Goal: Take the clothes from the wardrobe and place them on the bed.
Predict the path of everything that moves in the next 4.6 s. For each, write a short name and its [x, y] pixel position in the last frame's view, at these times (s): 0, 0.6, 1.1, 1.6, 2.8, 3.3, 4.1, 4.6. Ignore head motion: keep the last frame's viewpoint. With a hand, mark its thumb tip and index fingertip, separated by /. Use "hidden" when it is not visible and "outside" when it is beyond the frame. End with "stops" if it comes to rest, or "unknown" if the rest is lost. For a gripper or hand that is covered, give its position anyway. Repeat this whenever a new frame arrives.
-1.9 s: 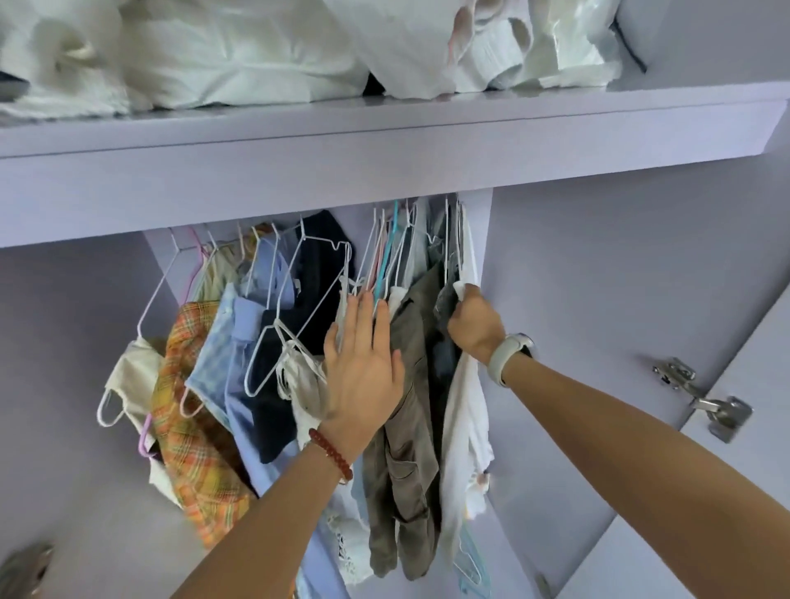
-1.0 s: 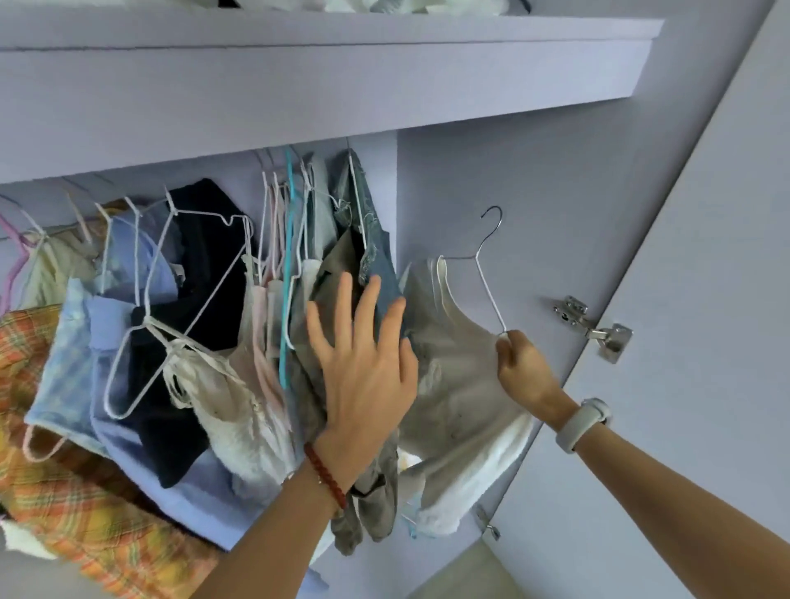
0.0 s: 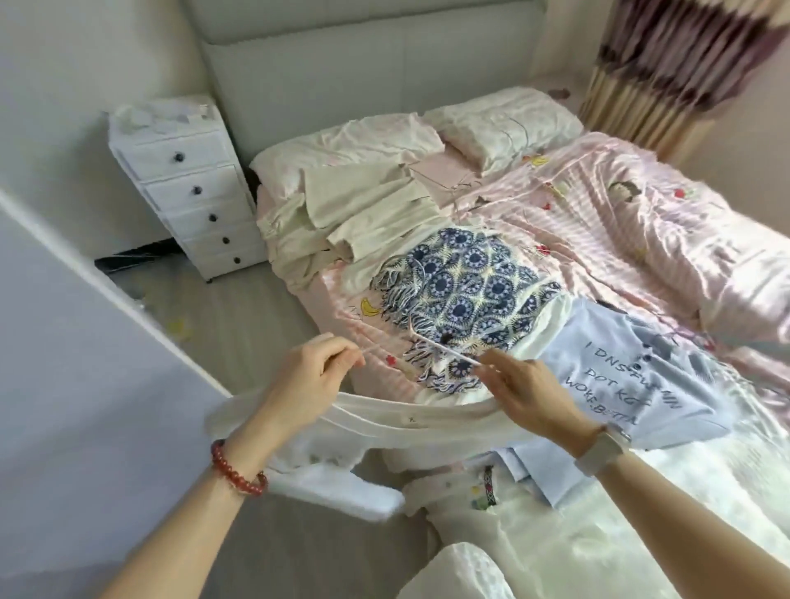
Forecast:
white long-sleeved shirt on hanger: [395, 438] [620, 354] [622, 376] [604, 367] stops
left hand: [353, 352]/[361, 365] [652, 249]/[643, 255] [598, 359]/[600, 341] [579, 326]/[580, 316] unknown
right hand: [472, 366]/[472, 371] [739, 315]/[736, 327] [722, 342]/[734, 336] [648, 342]/[654, 334] outside unknown

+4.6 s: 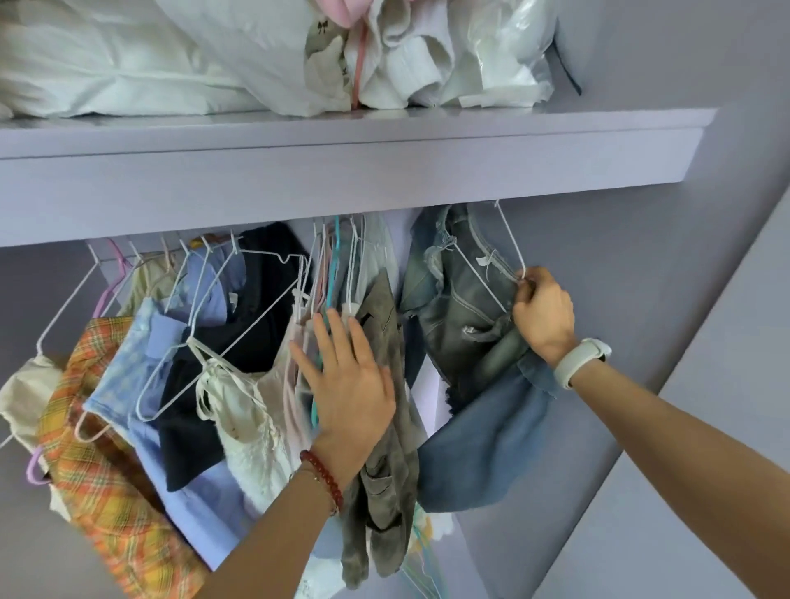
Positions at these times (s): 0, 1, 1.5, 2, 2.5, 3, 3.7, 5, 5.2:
frayed denim jacket on hanger: [479, 364] outside hidden hidden hidden hidden hidden hidden hidden
left hand: [381, 361]/[344, 315] outside unknown

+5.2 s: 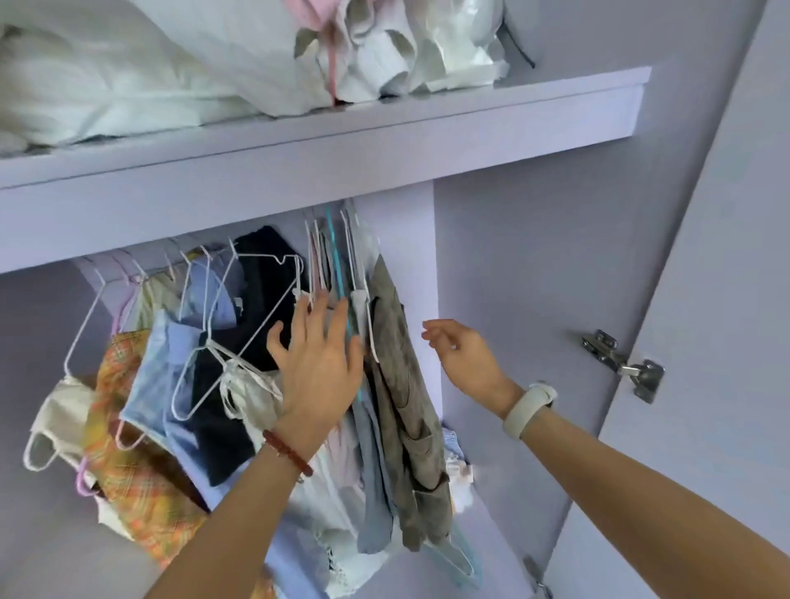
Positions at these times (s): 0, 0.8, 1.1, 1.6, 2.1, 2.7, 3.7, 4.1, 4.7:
camouflage trousers on hanger: [405, 408] [431, 362] [472, 403] outside outside outside outside outside outside
left hand: [352, 337]/[341, 308] [369, 338]/[356, 307] [413, 327]/[408, 296] [732, 534]/[728, 548] unknown
right hand: [436, 335]/[420, 331] [429, 260]/[426, 280] [505, 341]/[519, 376] outside unknown

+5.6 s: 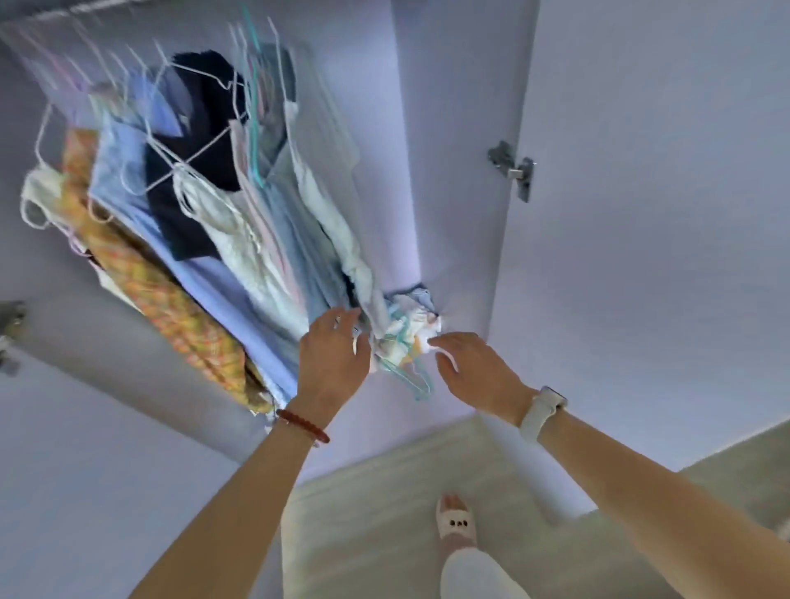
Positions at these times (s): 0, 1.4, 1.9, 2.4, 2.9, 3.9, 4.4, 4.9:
white paw-print T-shirt on hanger: [331, 198] [308, 139] [407, 273] outside outside hidden outside hidden
left hand: [360, 330]/[355, 304] [258, 136]/[250, 102] [441, 209]/[451, 183] [757, 507]/[749, 516] outside unknown
right hand: [439, 351]/[427, 334] [349, 97]/[351, 116] [529, 285]/[539, 295] outside outside unknown

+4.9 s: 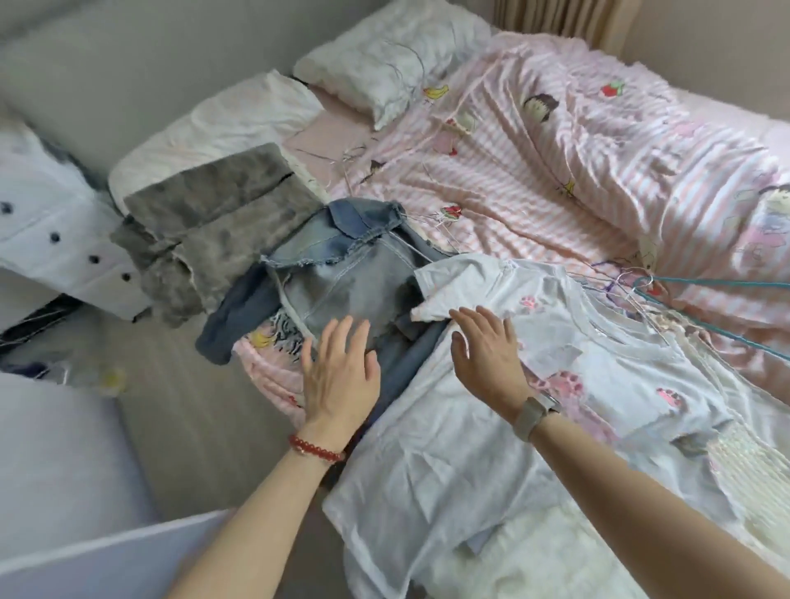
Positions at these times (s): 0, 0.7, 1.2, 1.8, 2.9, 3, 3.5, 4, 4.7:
right hand: [456, 333]/[451, 310] outside unknown

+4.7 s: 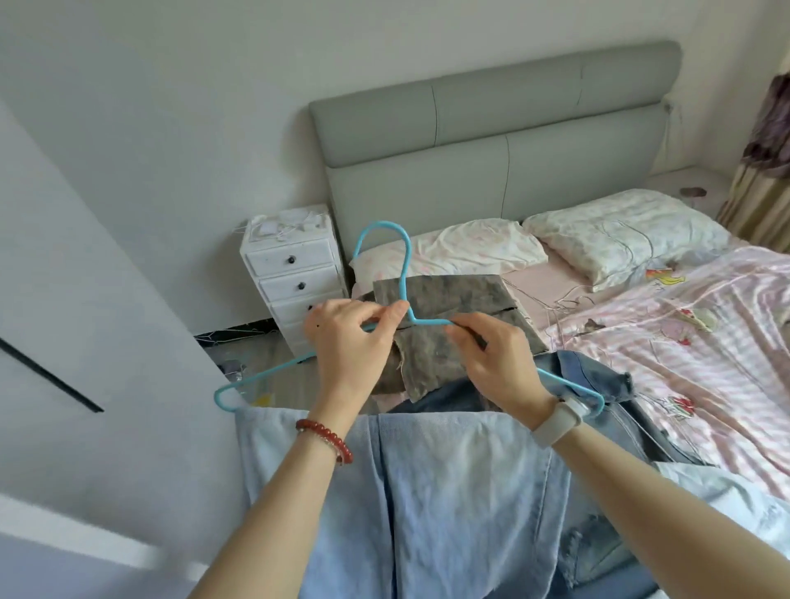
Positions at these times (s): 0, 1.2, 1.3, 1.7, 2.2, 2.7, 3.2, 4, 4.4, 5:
light blue jeans on teal hanger: [401, 494] [457, 277] [455, 283] [456, 285] [354, 438] stops
left hand: [405, 299]/[397, 320] [474, 312]/[469, 301] [478, 330]/[471, 319] [474, 334]/[469, 324] [413, 378]/[403, 364] outside unknown
right hand: [451, 324]/[448, 323] [552, 277]/[548, 276] [554, 289]/[549, 288] [526, 311]/[531, 299] [442, 358]/[432, 352] outside unknown

